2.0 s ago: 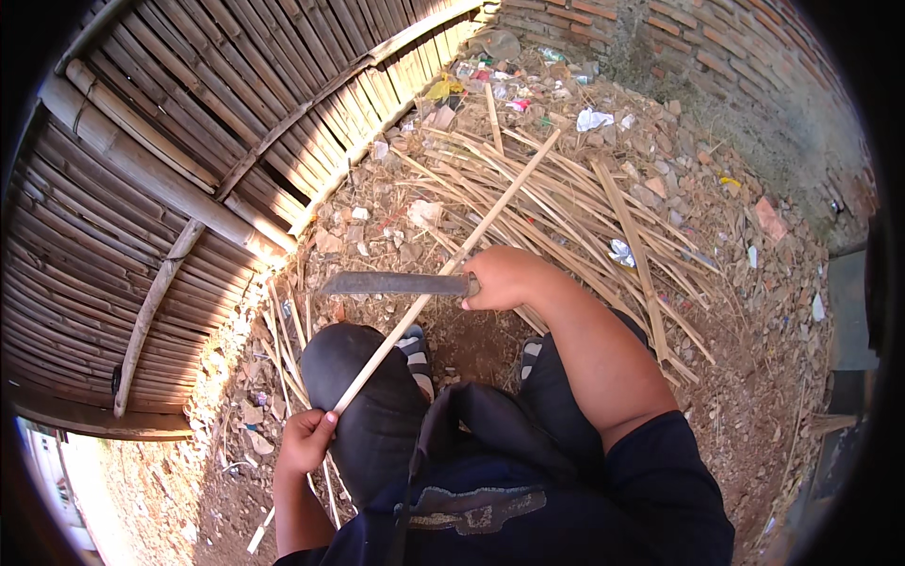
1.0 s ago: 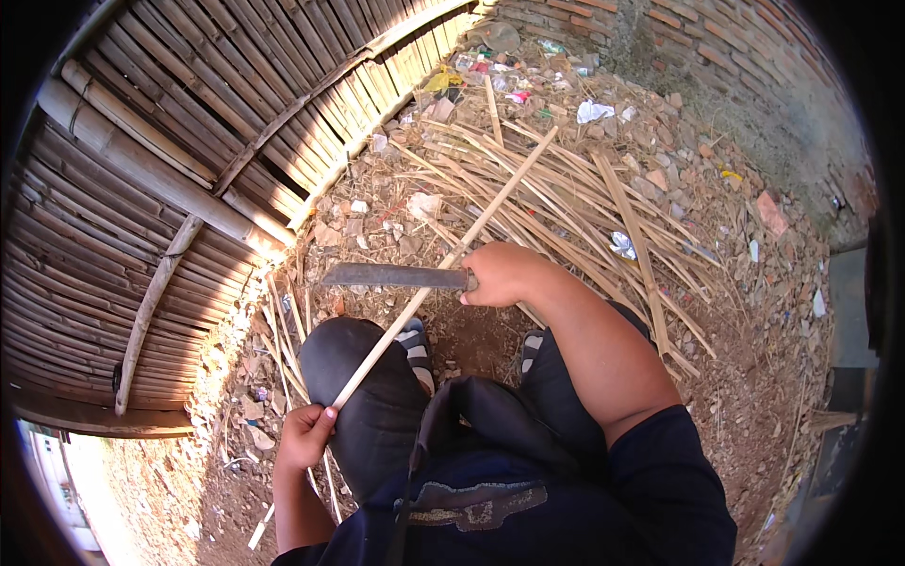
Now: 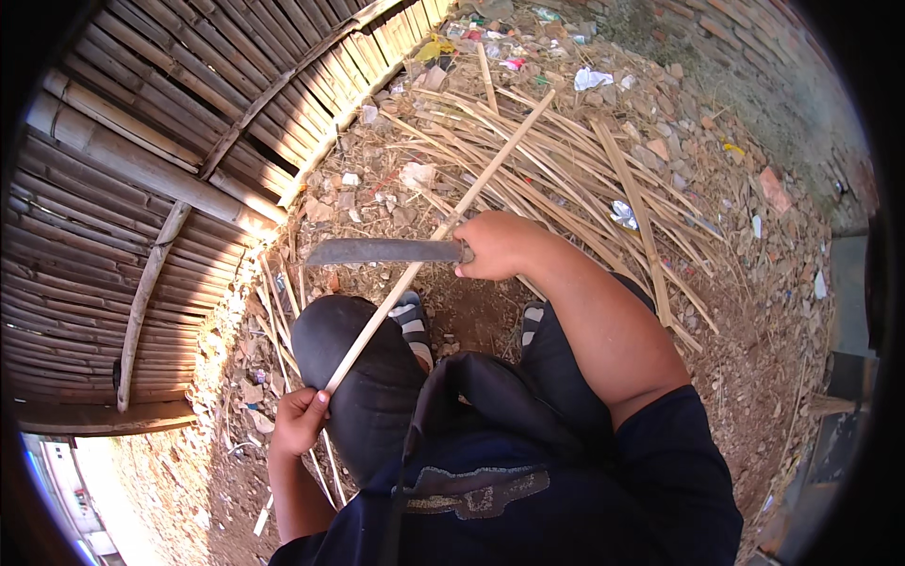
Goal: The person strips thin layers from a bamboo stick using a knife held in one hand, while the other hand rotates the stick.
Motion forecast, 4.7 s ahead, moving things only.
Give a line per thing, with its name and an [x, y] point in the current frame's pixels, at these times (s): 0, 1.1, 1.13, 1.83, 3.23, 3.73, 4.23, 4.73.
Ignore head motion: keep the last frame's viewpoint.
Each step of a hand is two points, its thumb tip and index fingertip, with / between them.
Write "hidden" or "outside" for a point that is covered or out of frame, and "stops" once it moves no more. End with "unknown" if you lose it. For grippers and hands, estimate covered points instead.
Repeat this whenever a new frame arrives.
long steel machete knife: [393, 250] [392, 251] [392, 251] [389, 261] [387, 232] [379, 232] [372, 286] [370, 285]
long thin bamboo strip: [410, 275] [410, 272] [410, 274] [411, 278] [382, 265] [379, 267] [387, 268] [392, 260]
right hand: [461, 275]/[466, 254] [462, 276]/[466, 255] [463, 276]/[466, 256] [476, 274]/[477, 258] [471, 257]/[470, 241] [462, 259]/[462, 244] [461, 289]/[454, 272] [460, 284]/[454, 270]

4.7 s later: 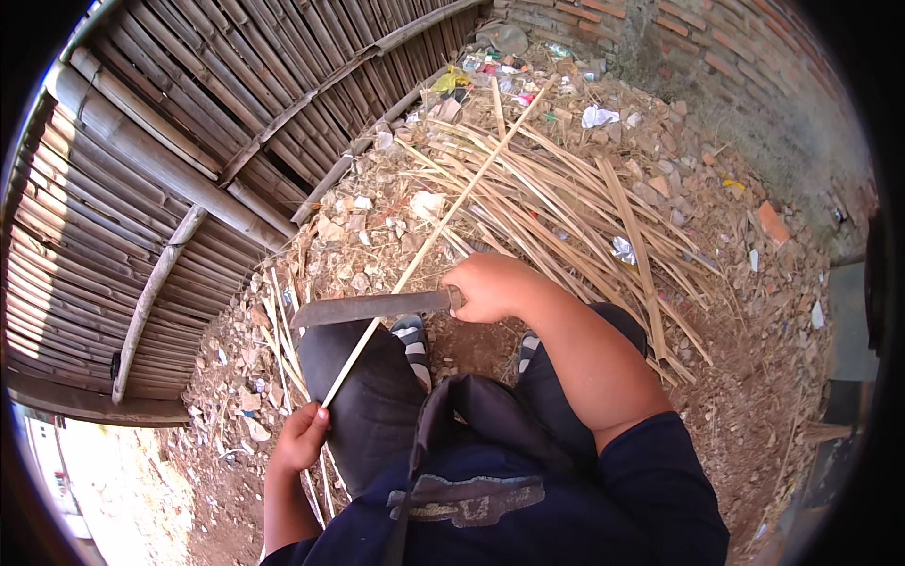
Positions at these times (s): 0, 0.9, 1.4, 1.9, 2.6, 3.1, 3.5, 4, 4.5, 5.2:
long steel machete knife: [379, 304] [385, 275] [388, 278] [386, 279] stops

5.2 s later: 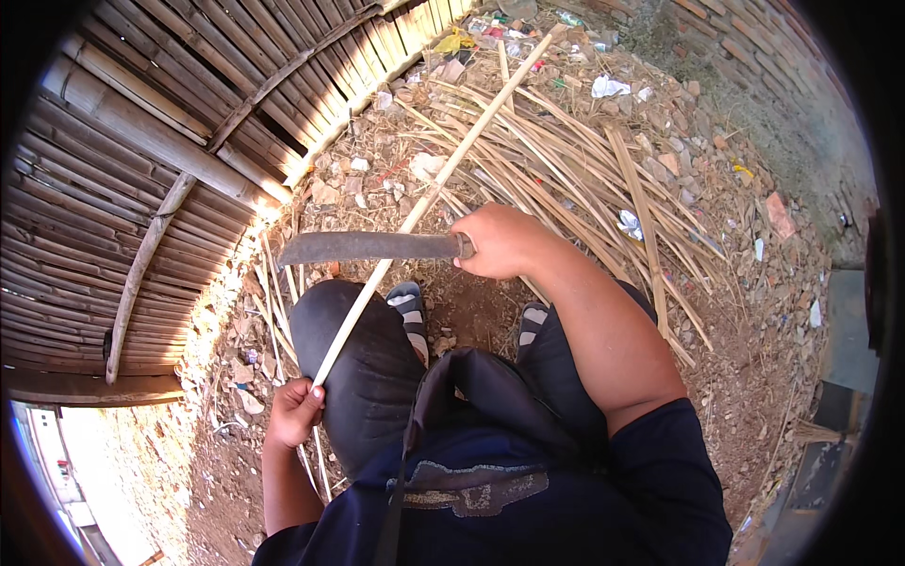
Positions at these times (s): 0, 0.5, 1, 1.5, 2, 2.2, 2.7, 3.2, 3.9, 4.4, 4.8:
long steel machete knife: [379, 246] [387, 244] [387, 242] [374, 263] [368, 282] [399, 203] [409, 196] [414, 188] [374, 287] [370, 284] [367, 267]
right hand: [460, 265]/[463, 248] [465, 267]/[467, 247] [465, 265]/[472, 246] [461, 279]/[460, 260] [456, 283]/[451, 265] [471, 243]/[470, 227] [476, 237]/[474, 223] [482, 233]/[480, 221] [459, 299]/[459, 275] [452, 297]/[449, 273] [453, 282]/[447, 265]

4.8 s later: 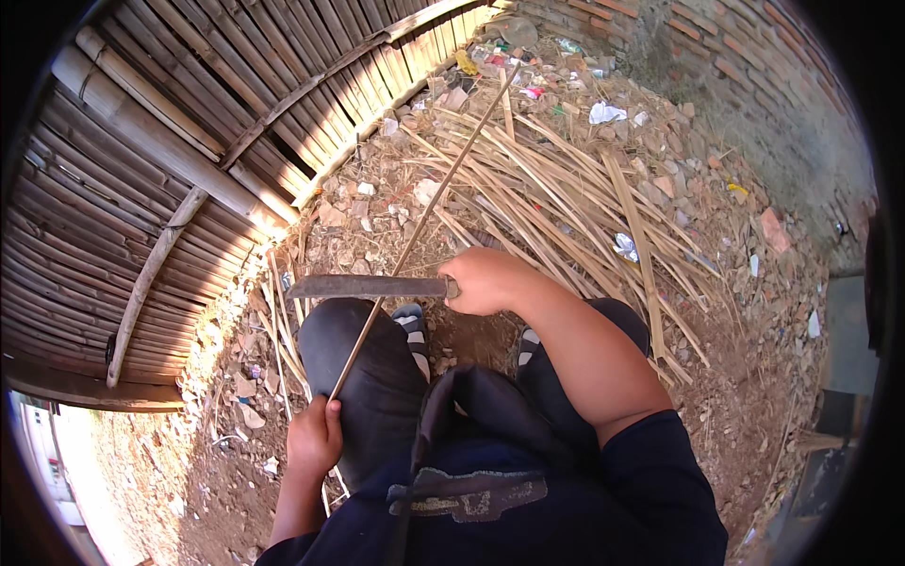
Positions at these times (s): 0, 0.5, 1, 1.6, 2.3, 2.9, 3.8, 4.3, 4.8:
long steel machete knife: [375, 286] [384, 263] [398, 240] [386, 272] [383, 271] [390, 267] [379, 278] [383, 261] [382, 257]
right hand: [456, 302]/[450, 286] [460, 288]/[457, 272] [470, 274]/[471, 260] [464, 294]/[466, 278] [461, 293]/[464, 277] [467, 290]/[467, 272] [472, 288]/[467, 273] [465, 285]/[467, 268] [464, 282]/[464, 267]

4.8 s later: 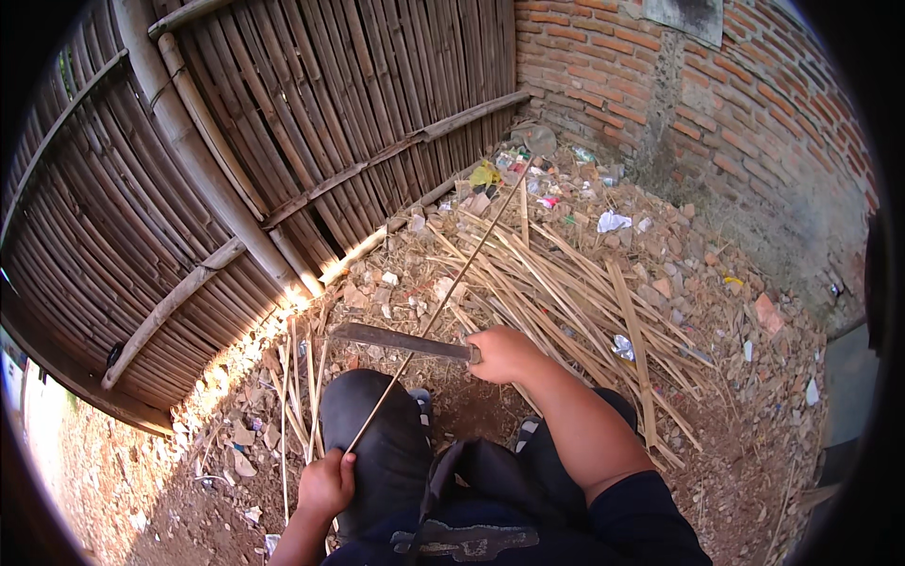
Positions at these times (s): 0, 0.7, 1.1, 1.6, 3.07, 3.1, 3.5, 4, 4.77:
long steel machete knife: [406, 341] [401, 361] [404, 349] hidden [408, 349] [404, 356] [399, 378] [416, 342] [399, 381]

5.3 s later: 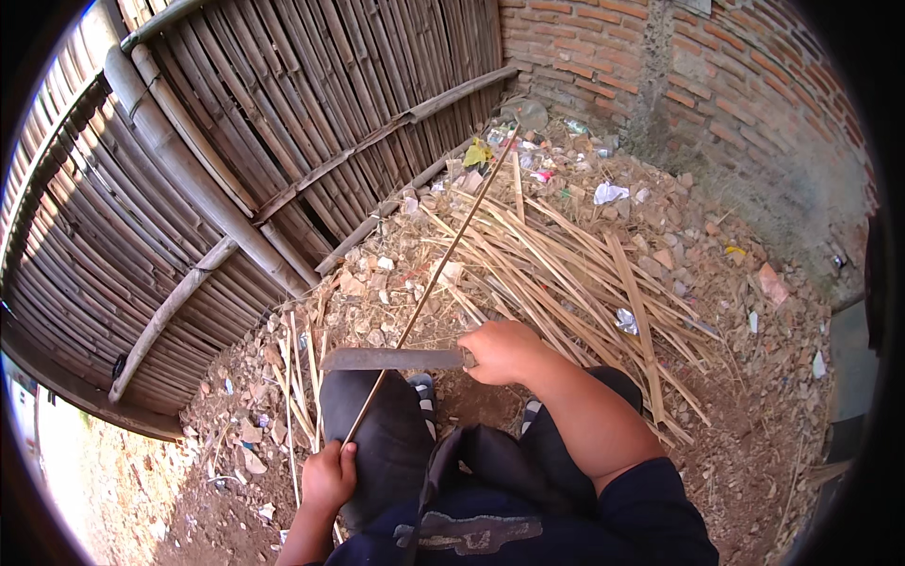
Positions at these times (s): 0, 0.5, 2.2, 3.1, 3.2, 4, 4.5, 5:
long steel machete knife: [399, 359] [413, 326] [406, 336] [406, 349] [409, 340] [411, 335] [411, 332] [406, 347]

